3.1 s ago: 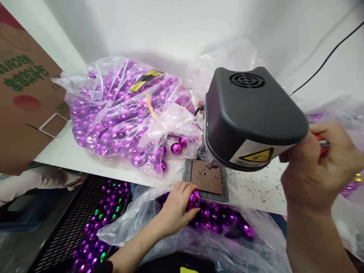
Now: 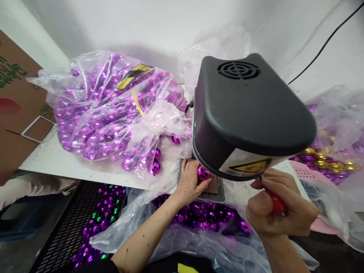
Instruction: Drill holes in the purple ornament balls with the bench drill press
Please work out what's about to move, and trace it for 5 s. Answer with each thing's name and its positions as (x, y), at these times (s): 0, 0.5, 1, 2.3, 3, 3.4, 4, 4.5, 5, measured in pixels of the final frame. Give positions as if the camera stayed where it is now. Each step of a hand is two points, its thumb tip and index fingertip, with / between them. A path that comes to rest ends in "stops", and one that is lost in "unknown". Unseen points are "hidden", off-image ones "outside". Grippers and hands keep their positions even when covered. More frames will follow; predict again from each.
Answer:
drill press lever with red grip: (275, 202) hidden hidden (317, 140) (320, 134) (320, 133) (321, 135) (325, 147) (301, 189)
purple ornament ball: (176, 139) (176, 139) (176, 139) (176, 142) (191, 171) (198, 169) (202, 170) stops
left hand: (209, 179)/(209, 166) (209, 179)/(209, 168) (209, 178)/(207, 166) (182, 145)/(179, 137) (194, 176)/(189, 162) (200, 176)/(196, 161) (207, 176)/(203, 164) (211, 181)/(207, 167) (209, 176)/(206, 166)

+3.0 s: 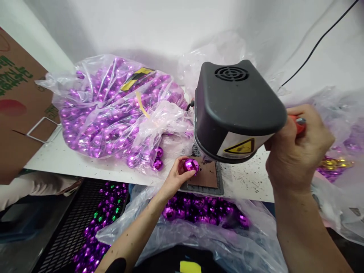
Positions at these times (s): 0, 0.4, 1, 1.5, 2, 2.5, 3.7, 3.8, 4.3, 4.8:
drill press lever with red grip: (297, 124) (297, 124) (297, 125) (301, 135) (285, 171) (267, 188) (303, 122) (302, 123) stops
purple ornament ball: (192, 166) (199, 165) (203, 166) (204, 168) (204, 167) (203, 167) (200, 175) (195, 191) hidden hidden
purple ornament ball: (158, 164) (158, 164) (158, 164) (158, 164) (158, 164) (158, 164) (158, 164) (158, 164) (159, 164) (184, 165)
left hand: (195, 170)/(190, 158) (201, 171)/(196, 158) (207, 171)/(203, 161) (211, 176)/(207, 163) (209, 172)/(206, 162) (210, 173)/(207, 163) (205, 181)/(201, 167) (200, 196)/(199, 179) (162, 165)/(160, 156) (183, 162)/(185, 159)
right hand: (278, 112)/(266, 122) (277, 112)/(266, 122) (281, 114)/(265, 122) (277, 124)/(267, 128) (258, 162)/(264, 151) (247, 174)/(245, 175) (285, 111)/(266, 121) (280, 112)/(266, 122) unknown

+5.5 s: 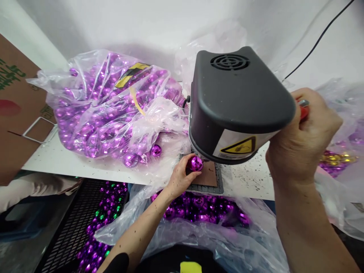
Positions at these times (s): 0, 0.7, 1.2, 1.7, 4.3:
drill press lever with red grip: (303, 108) (306, 108) (299, 167) (269, 186) (307, 149)
purple ornament ball: (156, 151) (156, 151) (156, 151) (156, 151) (183, 166)
left hand: (199, 170)/(196, 156) (207, 171)/(203, 160) (206, 172)/(205, 160) (206, 172)/(204, 160) (181, 163)/(185, 158)
right hand: (287, 92)/(269, 114) (276, 94)/(266, 111) (270, 155)/(266, 145) (252, 176)/(254, 162) (274, 139)/(267, 139)

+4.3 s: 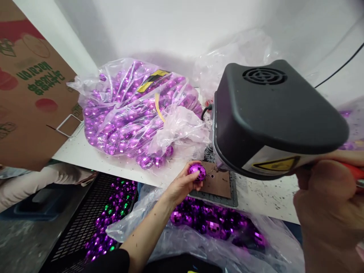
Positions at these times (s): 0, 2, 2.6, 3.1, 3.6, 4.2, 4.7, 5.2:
drill press lever with red grip: (354, 173) (303, 212) (289, 208) (317, 184) outside (359, 139) (353, 135) (348, 131)
purple ornament ball: (197, 172) (217, 172) (217, 173) (215, 176) hidden hidden hidden hidden
left hand: (197, 169)/(200, 164) (222, 181)/(218, 168) (222, 180)/(218, 167) (219, 183)/(217, 170) (221, 231)/(215, 203) (206, 223)/(208, 202) (201, 232)/(201, 212) (141, 134)/(136, 131)
right hand: (310, 157)/(300, 155) (271, 199)/(272, 191) (262, 196)/(266, 184) (346, 144)/(304, 142) (349, 131)/(306, 136) (332, 121)/(307, 138) unknown

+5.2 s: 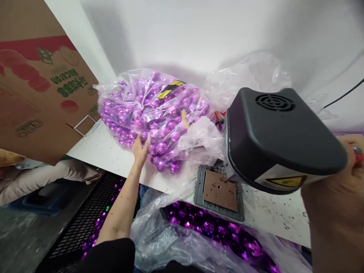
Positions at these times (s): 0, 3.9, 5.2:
drill press lever with red grip: (357, 156) hidden (351, 146)
purple ornament ball: hidden (183, 163) (207, 185)
left hand: (153, 139)/(148, 135) (188, 164)/(189, 155) (203, 179)/(208, 173)

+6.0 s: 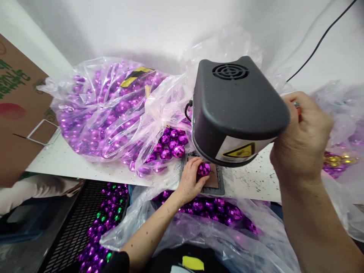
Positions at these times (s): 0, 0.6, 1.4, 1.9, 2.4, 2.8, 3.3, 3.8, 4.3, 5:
drill press lever with red grip: (297, 111) (305, 148) (273, 193) (265, 192) (251, 186) (309, 131) (307, 132) (302, 122) (294, 112) (297, 114)
purple ornament ball: (204, 169) (204, 168) (205, 169) (204, 169) (204, 168) (201, 196) hidden hidden hidden hidden
purple ornament ball: (179, 152) (179, 152) (179, 152) (179, 152) (179, 152) (179, 152) (179, 152) (181, 155) (197, 168) (204, 169)
left hand: (208, 175)/(205, 161) (209, 173)/(206, 161) (209, 174)/(206, 161) (209, 173)/(207, 162) (209, 174)/(207, 164) (209, 205)/(200, 182) (192, 209)/(187, 200) (187, 161)/(181, 146) (201, 172)/(197, 160) (209, 174)/(204, 160)
right hand: (274, 98)/(263, 112) (274, 136)/(269, 139) (251, 178)/(248, 179) (247, 180)/(246, 182) (237, 175)/(234, 174) (284, 113)/(268, 125) (280, 114)/(267, 125) (275, 108)/(266, 118) (267, 98)/(267, 116) (274, 101)/(266, 116)

